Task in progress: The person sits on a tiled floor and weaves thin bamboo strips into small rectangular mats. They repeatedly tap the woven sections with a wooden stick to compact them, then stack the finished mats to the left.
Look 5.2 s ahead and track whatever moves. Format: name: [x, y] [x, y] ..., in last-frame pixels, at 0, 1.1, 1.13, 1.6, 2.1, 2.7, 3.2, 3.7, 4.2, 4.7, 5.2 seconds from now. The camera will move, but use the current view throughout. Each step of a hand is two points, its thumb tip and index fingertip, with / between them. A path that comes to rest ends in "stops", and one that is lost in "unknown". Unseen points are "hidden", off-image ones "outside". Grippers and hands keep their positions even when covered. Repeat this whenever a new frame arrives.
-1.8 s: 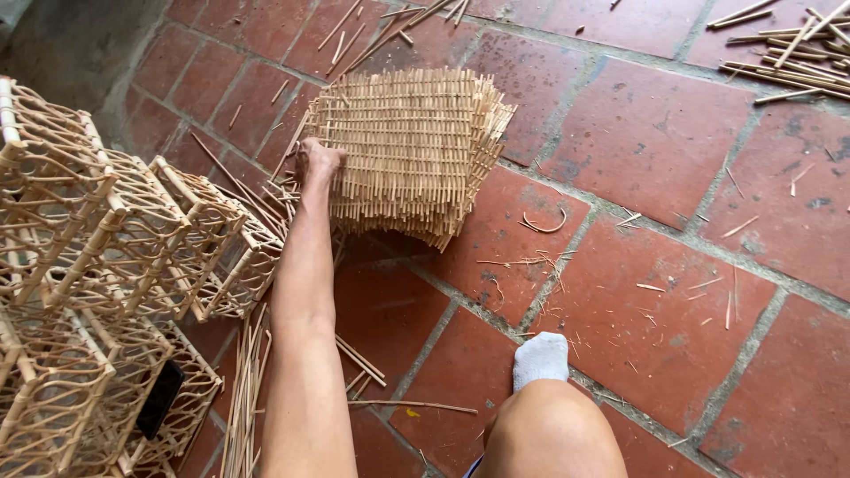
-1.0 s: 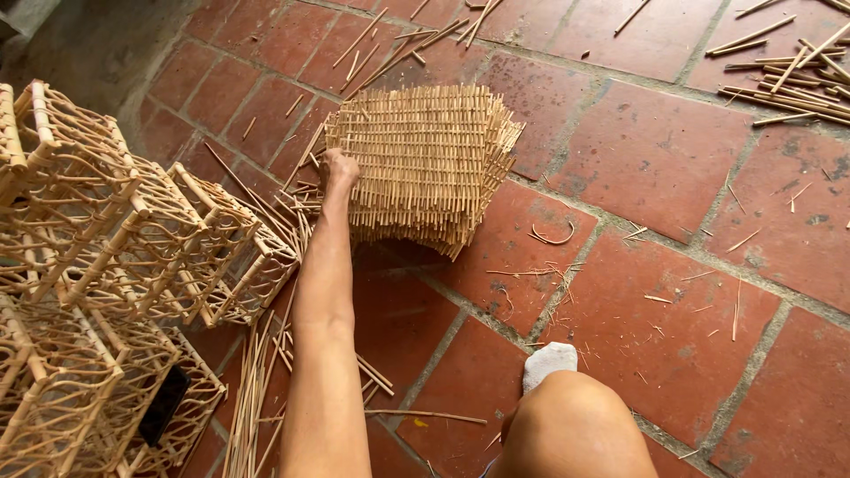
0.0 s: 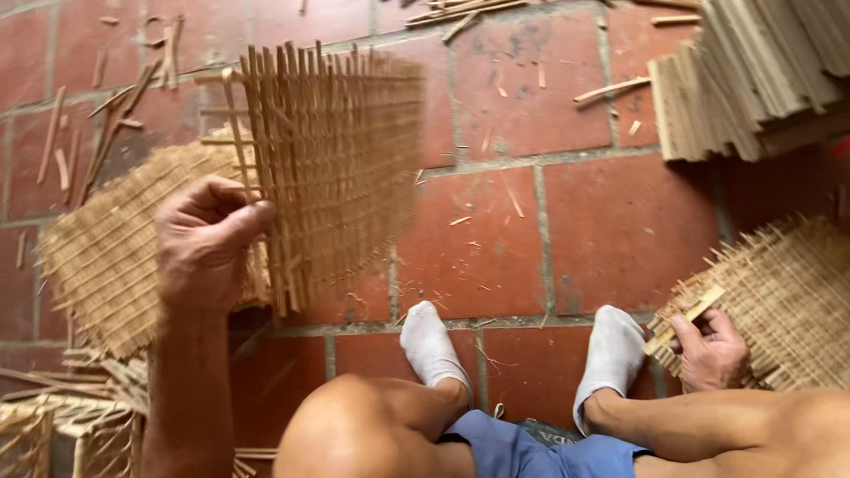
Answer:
woven bamboo mat with protruding cross strips: [332, 166] [528, 263] [528, 262] [532, 259] [537, 260] [539, 257] [543, 259] [541, 256] [531, 259] stops
flat wooden stick: [684, 320] [571, 174] [569, 176] [572, 164] [554, 146] [520, 165] [510, 175] [489, 177] [606, 164] [591, 172] [605, 172]
left hand: [265, 210]/[255, 202] [571, 319]/[578, 273] [570, 319]/[578, 273] [574, 315]/[579, 269] [570, 311]/[570, 260] [561, 301]/[558, 255] [559, 300]/[557, 255] [557, 298]/[557, 253] [593, 308]/[598, 261] [586, 309]/[592, 262] [587, 309]/[593, 263]
right hand: [680, 318]/[683, 314] [574, 157]/[575, 163] [574, 157]/[574, 163] [570, 145]/[571, 155] [547, 141]/[549, 151] [519, 152]/[521, 160] [507, 158]/[511, 168] [487, 160]/[493, 170] [606, 150]/[605, 159] [590, 152]/[592, 163] [609, 152]/[611, 162]

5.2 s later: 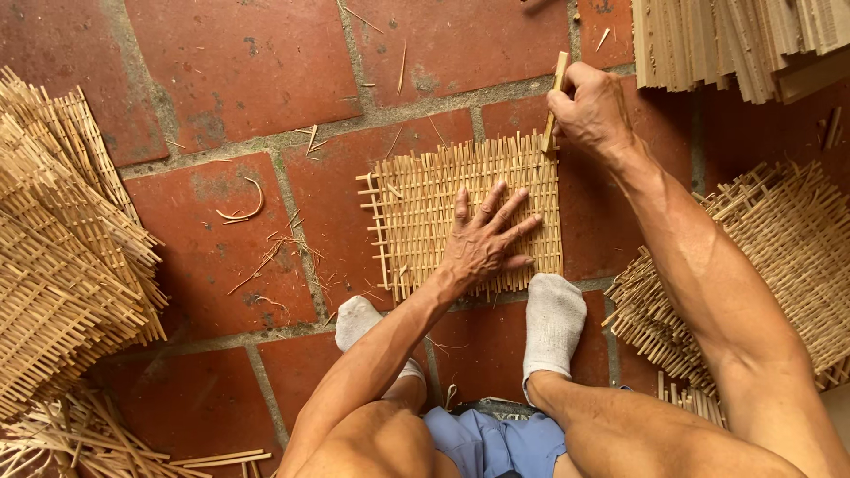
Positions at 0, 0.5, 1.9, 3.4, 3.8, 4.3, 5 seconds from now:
woven bamboo mat with protruding cross strips: [466, 215] [457, 192] [451, 165] [455, 160] stops
flat wooden stick: [554, 102] [594, 172] [518, 263] [496, 271] [484, 278] [480, 283] [465, 280]
left hand: [533, 269]/[541, 214] [534, 221]/[531, 170] [499, 193]/[507, 147] [480, 198]/[483, 150] [467, 199]/[467, 144] [467, 204]/[464, 144] [459, 214]/[452, 154]
right hand: [559, 74]/[561, 88] [597, 155]/[600, 157] [524, 275]/[531, 276] [498, 277]/[506, 279] [489, 284]/[496, 287] [483, 289]/[488, 289] [470, 288]/[477, 288]

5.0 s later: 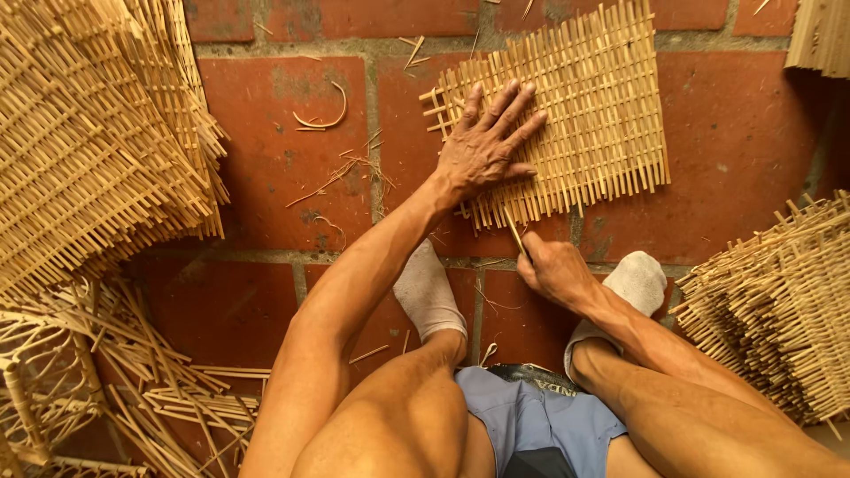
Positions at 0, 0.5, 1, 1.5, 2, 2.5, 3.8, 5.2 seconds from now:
woven bamboo mat with protruding cross strips: [552, 117] [546, 120] [544, 119] [540, 120] [536, 122] [531, 122] [525, 124] hidden
rectangular woven bamboo mat: [82, 149] [82, 149] [82, 149] [82, 149] [82, 149] [82, 149] [82, 149] outside
flat wooden stick: [522, 247] [537, 249] [555, 252] [550, 239] [572, 238] [569, 239] [632, 101] hidden
left hand: [538, 176]/[544, 110] [546, 170]/[554, 109] [543, 175]/[552, 110] [541, 180]/[558, 116] [584, 164]/[602, 108] [570, 169]/[591, 124] [474, 186]/[436, 136] outside
right hand: [525, 256]/[533, 257] [537, 254]/[547, 256] [555, 254]/[564, 255] [550, 244]/[557, 242] [574, 243]/[582, 245] [572, 242]/[579, 241] [625, 112]/[625, 128] unknown

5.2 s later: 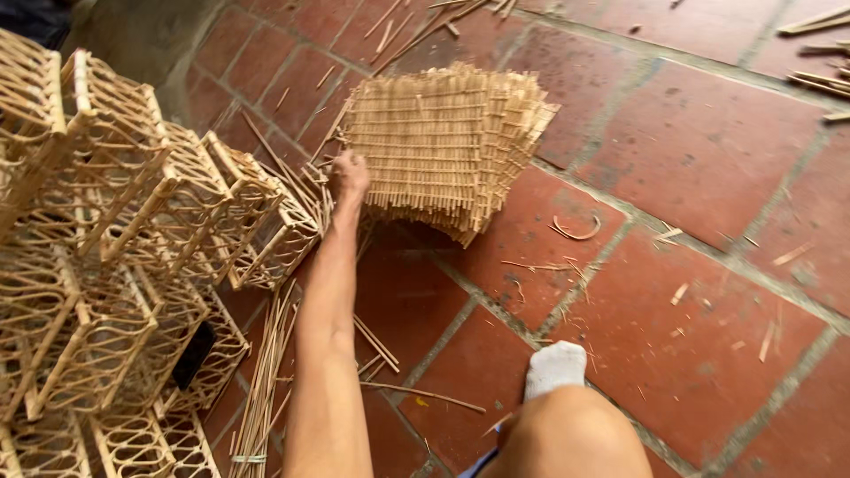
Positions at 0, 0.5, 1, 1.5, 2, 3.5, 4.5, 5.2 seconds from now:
rectangular woven bamboo mat: [417, 138] [418, 141] [517, 139] [812, 374] [784, 374] [789, 380] [784, 372] [777, 374]
flat wooden stick: hidden hidden outside outside [651, 451] outside outside [805, 317]
left hand: [357, 143]/[352, 138] [355, 140]/[345, 134] [419, 136]/[429, 122] [677, 323]/[665, 322] [733, 386]/[758, 338] [742, 399]/[774, 356] [760, 427]/[795, 398] [759, 426]/[774, 386]

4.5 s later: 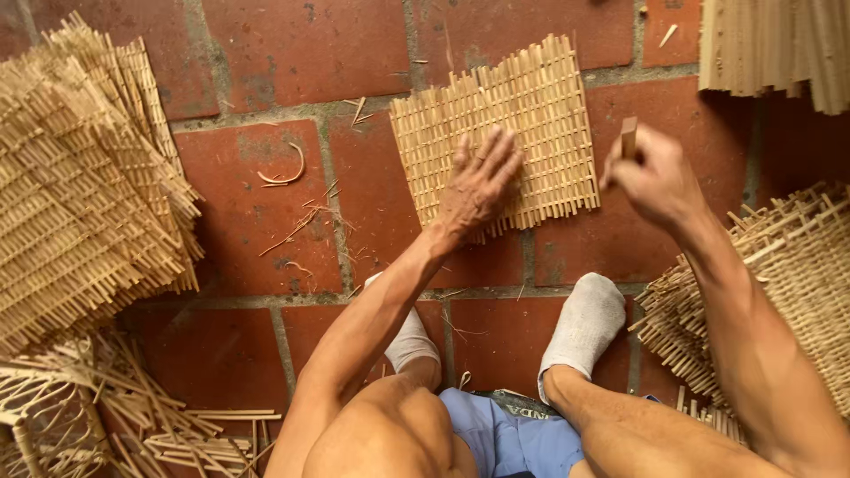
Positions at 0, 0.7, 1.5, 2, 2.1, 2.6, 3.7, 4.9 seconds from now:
rectangular woven bamboo mat: [495, 139] [503, 144] [504, 145] [502, 142] [501, 141] [497, 145] [485, 189] [486, 199]
flat wooden stick: [628, 149] [484, 73] [547, 146] [516, 187] [519, 195] [659, 188] [565, 289] [575, 75]
left hand: [523, 185]/[526, 143] [522, 185]/[512, 144] [501, 161]/[514, 135] [502, 157]/[513, 131] [504, 160]/[510, 132] [520, 228]/[508, 143] [547, 233]/[574, 209] [563, 257]/[578, 208]
right hand: [611, 160]/[606, 169] [490, 81]/[498, 103] [523, 158]/[525, 163] [506, 194]/[516, 207] [504, 197]/[516, 209] [624, 185]/[617, 191] [555, 289]/[571, 308] [554, 44]/[576, 82]

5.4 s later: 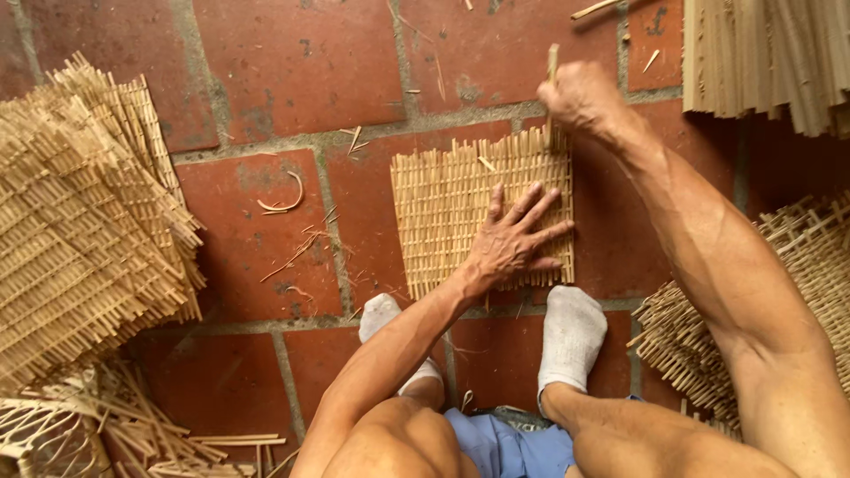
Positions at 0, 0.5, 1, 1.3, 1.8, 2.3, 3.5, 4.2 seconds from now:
rectangular woven bamboo mat: [485, 215] [489, 217] [493, 209] [499, 210] [503, 206] [503, 208] [488, 216] [493, 210]
flat wooden stick: [551, 96] [511, 108] [475, 98] [459, 113] [431, 113] [445, 97] [550, 108] hidden
left hand: [562, 267]/[572, 220] [536, 265]/[536, 208] [522, 261]/[515, 206] [517, 264]/[509, 209] [515, 261]/[506, 207] [513, 260]/[503, 209] [535, 270]/[527, 207] [386, 228]/[377, 205]
right hand: [536, 69]/[553, 102] [498, 84]/[515, 114] [467, 79]/[479, 111] [443, 90]/[462, 119] [414, 90]/[434, 119] [435, 83]/[447, 108] [536, 87]/[543, 115] [562, 214]/[564, 216]

